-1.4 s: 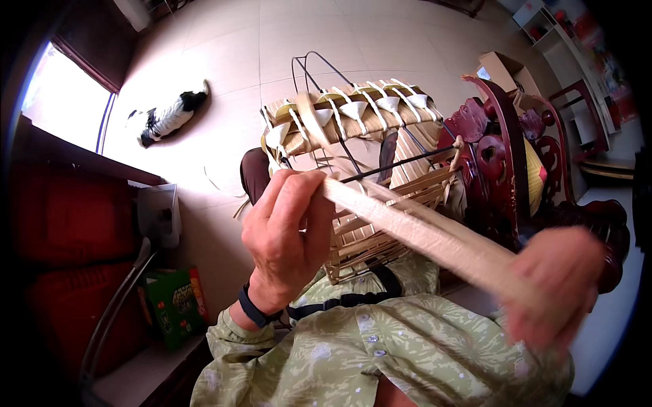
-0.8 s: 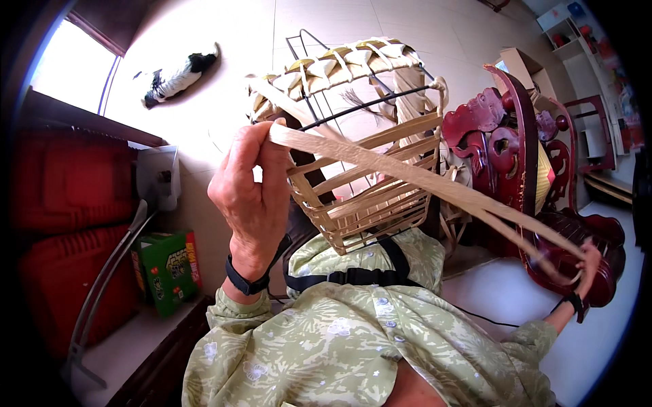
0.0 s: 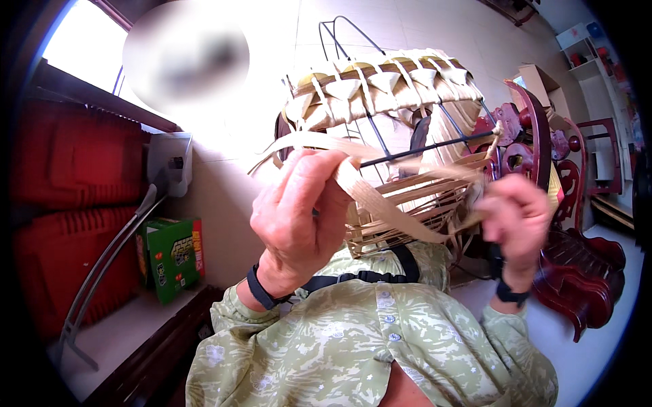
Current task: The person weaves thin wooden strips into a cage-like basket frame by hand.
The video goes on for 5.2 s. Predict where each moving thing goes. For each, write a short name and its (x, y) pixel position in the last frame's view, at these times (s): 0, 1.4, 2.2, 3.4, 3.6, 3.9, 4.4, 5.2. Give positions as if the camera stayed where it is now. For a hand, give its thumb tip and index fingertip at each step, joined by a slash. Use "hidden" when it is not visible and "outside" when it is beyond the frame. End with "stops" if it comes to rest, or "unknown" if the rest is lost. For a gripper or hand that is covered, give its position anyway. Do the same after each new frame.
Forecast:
woven basket frame: (387, 148) (377, 168) (396, 151) (400, 161) (399, 160) (400, 158) (393, 154) (386, 146)
long flat tan weaving strip: (407, 226) (363, 178) (333, 203) (363, 205) (370, 199) (375, 191) (372, 201) (373, 176)
left hand: (337, 168)/(341, 154) (322, 125)/(335, 121) (343, 154)/(353, 122) (354, 213)/(354, 187) (367, 214)/(361, 189) (366, 204)/(366, 185) (357, 183)/(357, 168) (346, 168)/(338, 150)
right hand: (487, 198)/(484, 191) (379, 143)/(367, 115) (302, 244)/(333, 239) (370, 230)/(360, 256) (377, 224)/(364, 245) (383, 214)/(368, 226) (373, 217)/(370, 222) (394, 189)/(394, 178)

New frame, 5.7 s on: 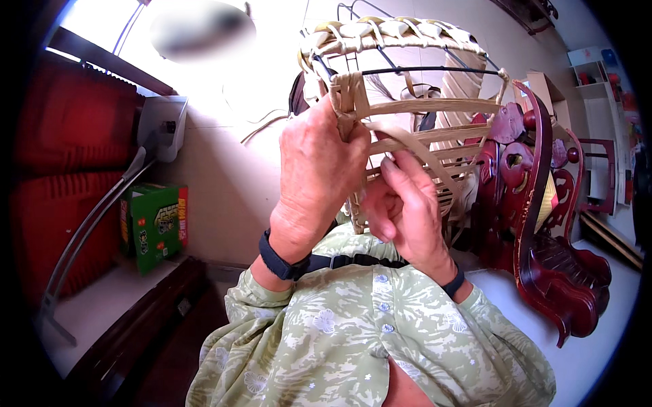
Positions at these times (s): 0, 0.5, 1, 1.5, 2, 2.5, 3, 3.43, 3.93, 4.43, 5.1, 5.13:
woven basket frame: (405, 117) (410, 116) (406, 117) (402, 120) (399, 125) (400, 125) (391, 125) (397, 119) (390, 127) stops
long flat tan weaving strip: (410, 142) (413, 150) (397, 216) (446, 227) (490, 247) (463, 293) (535, 205) (523, 183) (526, 148) (400, 222) (379, 172) (383, 170)
left hand: (356, 131)/(351, 118) (370, 132)/(353, 132) (349, 172)/(338, 157) (383, 144)/(385, 135) (360, 132)/(361, 127) (357, 147)/(357, 141) (354, 147)/(355, 142) (359, 138)/(358, 136) (361, 144)/(362, 134) (365, 137)/(367, 128) (373, 157)/(366, 146) (374, 157)/(367, 146)
right hand: (388, 164)/(371, 143) (387, 158)/(370, 162) (393, 243)/(383, 254) (485, 291)/(488, 296) (588, 336)/(579, 335) (520, 180)/(521, 169) (603, 226)/(601, 215) (566, 203)/(567, 198) (593, 206)/(589, 203) (433, 184)/(437, 173) (386, 181)/(393, 179) (389, 180)/(394, 177)

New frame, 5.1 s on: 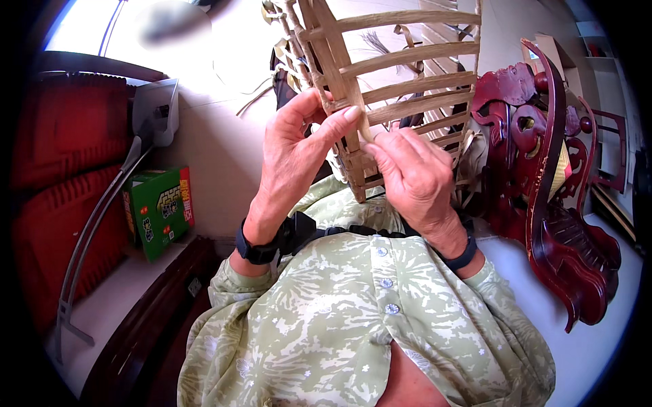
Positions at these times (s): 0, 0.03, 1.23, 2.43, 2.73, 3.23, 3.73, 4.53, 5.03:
woven basket frame: (382, 86) (379, 87) (383, 90) (381, 92) (382, 90) (383, 93) (373, 91) (368, 91) (362, 104)
long flat tan weaving strip: (367, 134) (372, 132) (363, 122) (382, 136) (380, 134) (368, 153) (411, 149) (449, 202) (416, 216)
left hand: (357, 118)/(350, 106) (359, 118)/(351, 106) (359, 139)/(356, 115) (358, 138)/(350, 112) (358, 140)/(348, 116) (342, 163)/(336, 147) (373, 140)/(368, 126) (367, 137)/(363, 122) (360, 172)/(360, 153)
right hand: (378, 144)/(384, 142) (381, 143)/(386, 140) (373, 126)/(373, 121) (371, 157)/(375, 151) (365, 167)/(370, 160) (375, 171)/(386, 165) (391, 192)/(398, 183) (491, 156)/(485, 139) (426, 178)/(433, 166)

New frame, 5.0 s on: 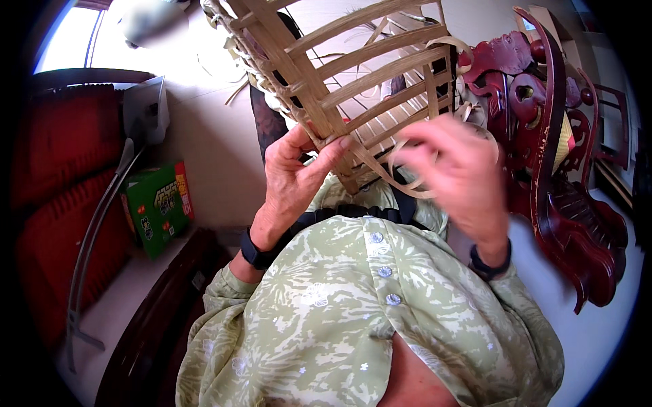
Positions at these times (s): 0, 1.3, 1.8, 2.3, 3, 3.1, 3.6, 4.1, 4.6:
woven basket frame: (341, 73) (343, 76) (347, 74) (343, 67) (343, 63) (341, 63) (332, 49) (337, 48) (333, 52)
long flat tan weaving strip: (407, 190) (420, 104) (416, 139) (439, 223) (442, 212) (440, 207) (519, 157) (433, 158) (526, 152)
left hand: (345, 146)/(344, 126) (349, 143)/(343, 128) (349, 138)/(354, 129) (352, 108)/(351, 98) (347, 107)/(346, 103) (348, 107)/(347, 104) (330, 102)/(335, 102) (334, 103)/(338, 102) (331, 107)/(336, 105)
right hand: (416, 147)/(424, 134) (372, 145)/(374, 142) (371, 166)/(358, 157) (476, 308)/(472, 288) (498, 139)/(487, 134) (434, 127)/(428, 120) (610, 265)/(601, 258) (427, 104)/(430, 98) (618, 243)/(617, 236)

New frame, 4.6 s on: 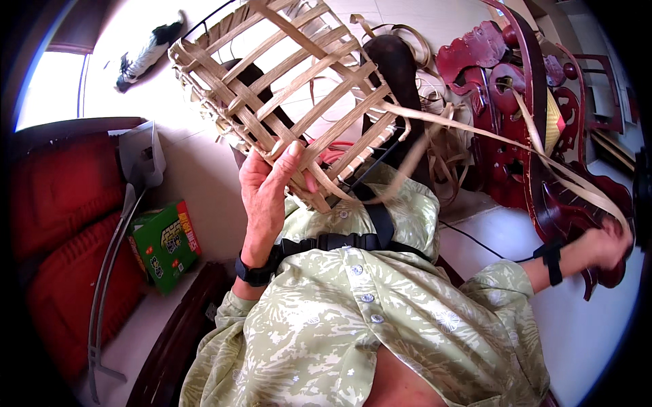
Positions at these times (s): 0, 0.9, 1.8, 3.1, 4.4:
woven basket frame: (287, 94) (298, 95) (296, 106) stops
long flat tan weaving strip: (509, 142) (413, 97) (416, 103) (328, 177) (374, 196)
left hand: (293, 148)/(299, 143) (297, 146)/(301, 143) (299, 150)/(305, 145) (316, 183)/(327, 182) (329, 184)/(326, 181)
right hand: (619, 215)/(617, 208) (441, 98)/(452, 105) (443, 107)/(446, 115) (335, 190)/(342, 184) (360, 222)/(364, 215)

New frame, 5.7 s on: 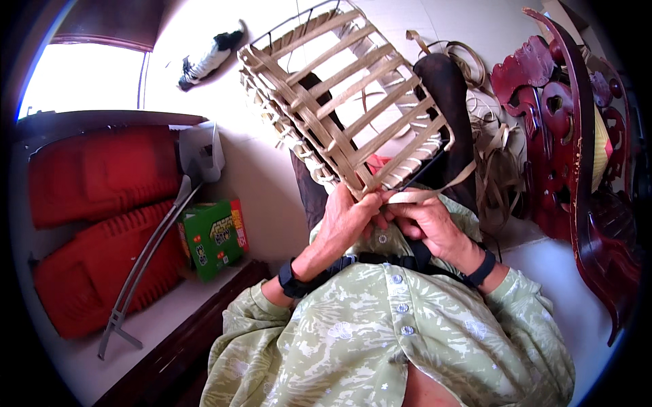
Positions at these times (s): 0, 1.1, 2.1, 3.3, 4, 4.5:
woven basket frame: (346, 100) (347, 115) (350, 121) (349, 125) (353, 125) (346, 113)
long flat tan weaving strip: (418, 196) (511, 236) (538, 226) (412, 235) (435, 236) (391, 222)
right hand: (394, 205)/(381, 203) (607, 244)/(609, 236) (628, 221)/(629, 218) (414, 197)/(422, 171) (449, 197)/(462, 186) (396, 239)/(405, 238)

